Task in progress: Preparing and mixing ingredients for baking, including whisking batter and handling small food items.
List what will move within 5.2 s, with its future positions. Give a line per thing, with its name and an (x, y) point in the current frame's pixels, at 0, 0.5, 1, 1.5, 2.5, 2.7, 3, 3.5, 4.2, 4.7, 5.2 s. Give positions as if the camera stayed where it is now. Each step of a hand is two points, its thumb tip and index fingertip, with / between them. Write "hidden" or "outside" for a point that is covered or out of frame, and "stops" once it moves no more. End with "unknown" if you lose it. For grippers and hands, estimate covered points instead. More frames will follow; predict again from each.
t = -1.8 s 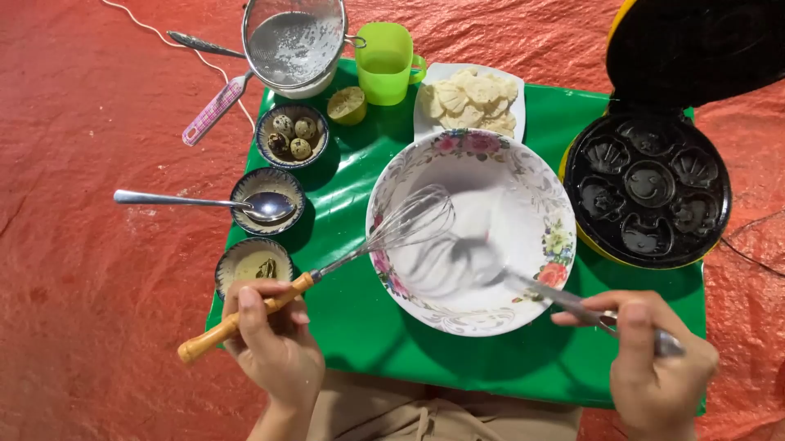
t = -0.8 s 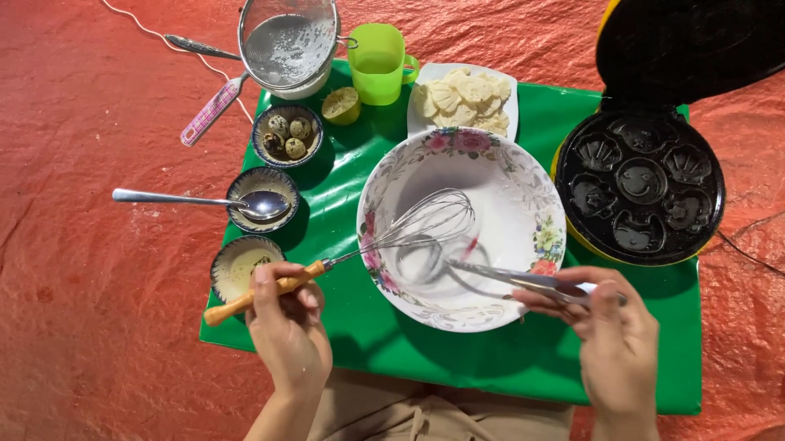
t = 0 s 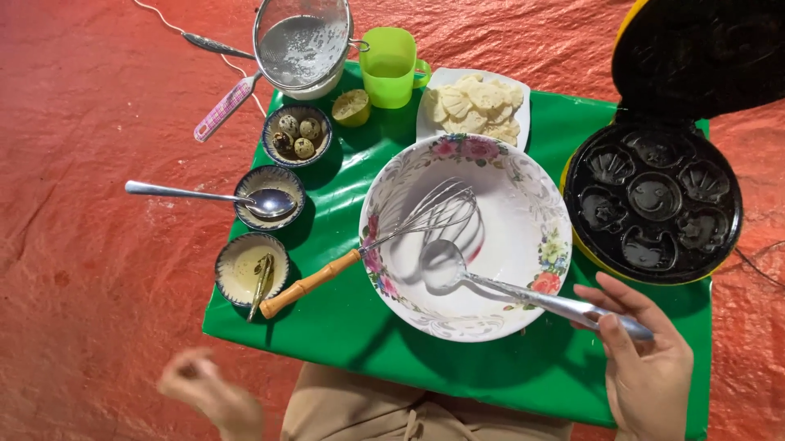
wire whisk with wooden handle: (368, 247) (368, 247) (368, 247) (368, 247) (368, 247) (368, 247) (368, 247) (368, 247) (368, 247) (368, 247) (407, 228)
small green table: (476, 244) (476, 244) (476, 244) (476, 244) (475, 235) (479, 238) (476, 237) (477, 239) (464, 224) stops
left hand: (195, 366)/(196, 359) (213, 265)/(241, 263) (213, 273)/(231, 264) (217, 256)/(247, 264) (230, 266)/(245, 259) (233, 268)/(248, 262) (229, 269)/(241, 255) (229, 260)/(248, 261) (159, 354)/(142, 331) (341, 355)/(254, 322) (336, 231)/(358, 226)
right hand: (603, 311)/(602, 279) (579, 317)/(570, 292) (567, 312)/(558, 291) outside/(758, 291) (740, 240)/(703, 266) (770, 239)/(726, 266) (753, 253)/(705, 284) (709, 264)/(677, 301) outside (617, 357)/(663, 285) (600, 320)/(585, 312)

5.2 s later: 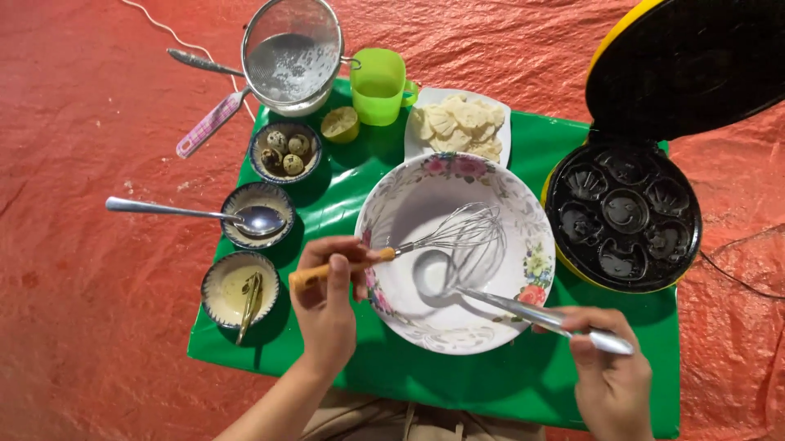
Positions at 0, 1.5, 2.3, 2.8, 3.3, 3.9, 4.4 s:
wire whisk with wooden handle: (401, 250) (341, 277) (326, 281) (324, 283) (318, 282) (329, 276) (369, 302)
metal ladle: (520, 309) (550, 289) (485, 280) (524, 275) (532, 293) (544, 283) (518, 272)
left hand: (335, 257)/(355, 250) (231, 270)/(267, 298) (204, 285)/(240, 309) (201, 285)/(237, 307) (189, 282)/(228, 305) (196, 273)/(245, 297) (292, 359)/(329, 361)
right hand: (582, 335)/(567, 326) (615, 313)/(604, 315) (539, 310)/(530, 308) (589, 300)/(581, 297) (613, 310)/(603, 313) (619, 301)/(613, 303) (583, 290)/(579, 285)

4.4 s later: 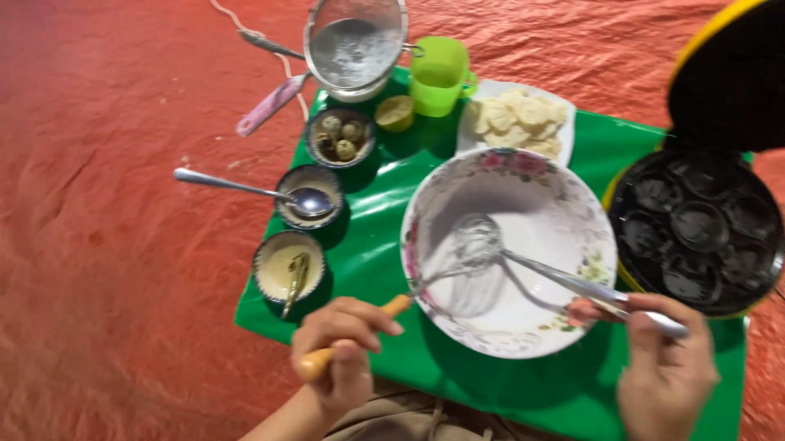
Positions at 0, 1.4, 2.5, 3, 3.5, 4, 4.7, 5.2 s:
wire whisk with wooden handle: (415, 294) (423, 259) stops
metal ladle: (567, 281) (580, 291) (580, 291) (580, 291) (580, 291) (580, 285) (580, 269) (580, 269)
dark speckled quail egg: (324, 143) (324, 143) (325, 145) (319, 138) (428, 224) (416, 330) (515, 300) (508, 300)
left hand: (341, 342)/(373, 348) (274, 315)/(243, 310) (333, 157)/(317, 134) (329, 149)/(312, 131) (425, 244)/(413, 221) (415, 344)/(415, 333) (514, 314)/(511, 296) (512, 310)/(509, 292)
right hand: (642, 307)/(637, 301) (704, 313)/(716, 293) (645, 354)/(696, 295) (658, 325)/(681, 294) (696, 346)/(715, 326) (658, 333)/(667, 314) (564, 345)/(581, 318) (548, 314)/(546, 309)

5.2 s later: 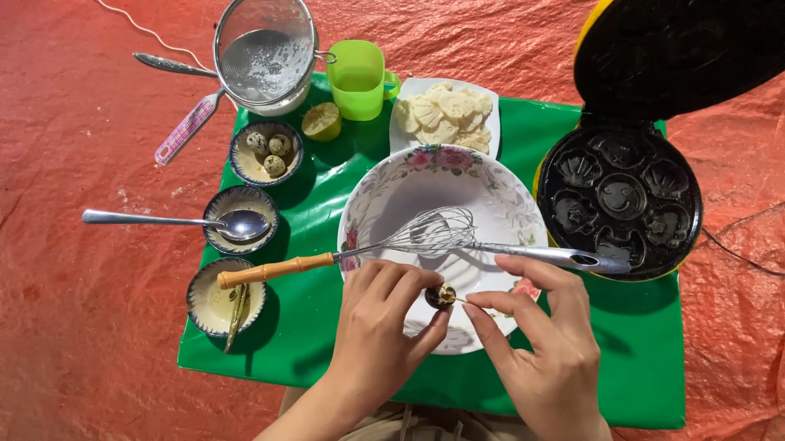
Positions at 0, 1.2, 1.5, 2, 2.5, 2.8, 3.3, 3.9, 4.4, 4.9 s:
dark speckled quail egg: (440, 295) (410, 280) (408, 277) (409, 275) (419, 283) (419, 287) (410, 281) (401, 274) (400, 272) (409, 274)
wooden toothpick: (464, 301) (472, 275) (471, 276) (474, 274) (471, 295) (444, 292) (447, 286) (463, 276) (457, 275) (470, 272)
left hand: (447, 305)/(439, 287) (413, 289)/(411, 267) (412, 288)/(407, 264) (412, 284)/(405, 268) (422, 290)/(414, 275) (425, 292)/(414, 276) (416, 289)/(406, 271) (406, 284)/(399, 267) (406, 281)/(398, 264) (413, 285)/(405, 268)
right hand: (475, 304)/(473, 299) (492, 280)/(497, 284) (482, 278)/(491, 283) (486, 282)/(497, 281) (508, 293)/(514, 303) (459, 291)/(464, 297) (471, 288)/(478, 290) (477, 284)/(486, 280) (467, 278)/(475, 279) (483, 281)/(491, 276)

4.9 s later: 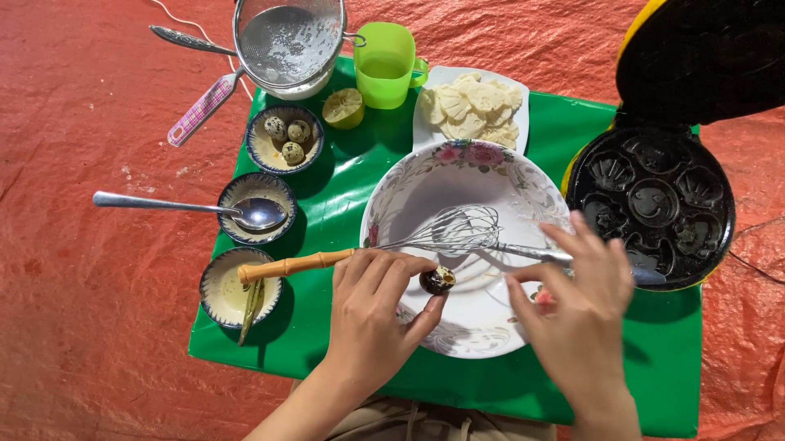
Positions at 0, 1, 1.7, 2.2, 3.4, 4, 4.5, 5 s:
dark speckled quail egg: (438, 279) (461, 290) (439, 278) (436, 277) (438, 278) (466, 299) (442, 275) (440, 279)
wooden toothpick: (494, 276) (525, 302) (493, 280) (488, 277) (513, 283) (503, 312) (521, 292) (484, 288)
left hand: (438, 289)/(432, 272) (462, 298)/(456, 280) (441, 287)/(434, 267) (437, 285)/(431, 267) (440, 288)/(436, 268) (467, 307)/(461, 290) (440, 282)/(437, 267) (442, 286)/(437, 269)
right hand: (508, 286)/(516, 282) (554, 305)/(562, 308) (509, 284)/(516, 291) (503, 281)/(511, 289) (528, 289)/(535, 293) (529, 317)/(534, 325) (552, 298)/(558, 304) (497, 291)/(501, 299)

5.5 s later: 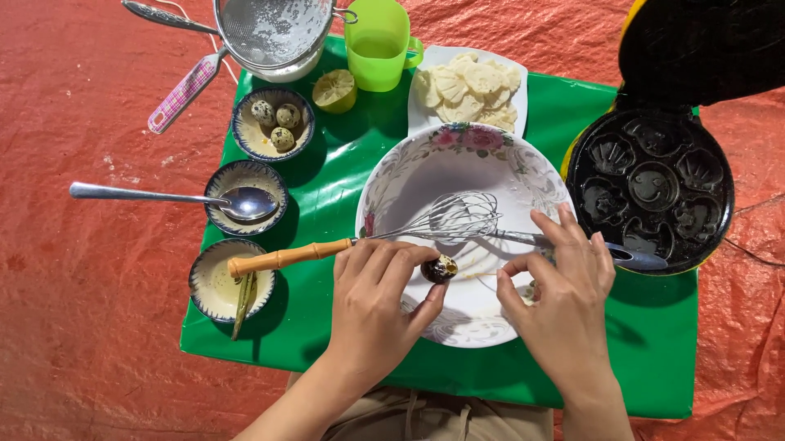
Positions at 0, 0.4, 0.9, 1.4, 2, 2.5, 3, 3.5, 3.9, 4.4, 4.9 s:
dark speckled quail egg: (439, 268) (441, 268) (457, 278) (464, 282) (445, 271) (443, 271) (444, 271) (442, 270) (451, 273) (473, 285) (456, 274)
wooden toothpick: (486, 274) (521, 255) (525, 287) (510, 294) (503, 274) (492, 272) (492, 272) (505, 260) (538, 276) (519, 306) (509, 267)
left hand: (441, 278)/(434, 258) (442, 277)/(437, 260) (456, 285)/(453, 270) (465, 288)/(460, 272) (446, 279)/(442, 261) (445, 280)/(439, 260) (445, 280)/(439, 261) (442, 280)/(438, 259) (451, 283)/(446, 264) (473, 292)/(469, 276) (455, 282)/(451, 265)
right hand: (502, 275)/(507, 283) (544, 264)/(549, 267) (568, 293)/(569, 305) (546, 297)/(549, 304) (521, 276)/(528, 290) (511, 273)/(515, 283) (510, 272)/(516, 282) (524, 257)/(530, 271) (570, 279)/(575, 292) (561, 313)/(563, 323) (528, 271)/(535, 285)

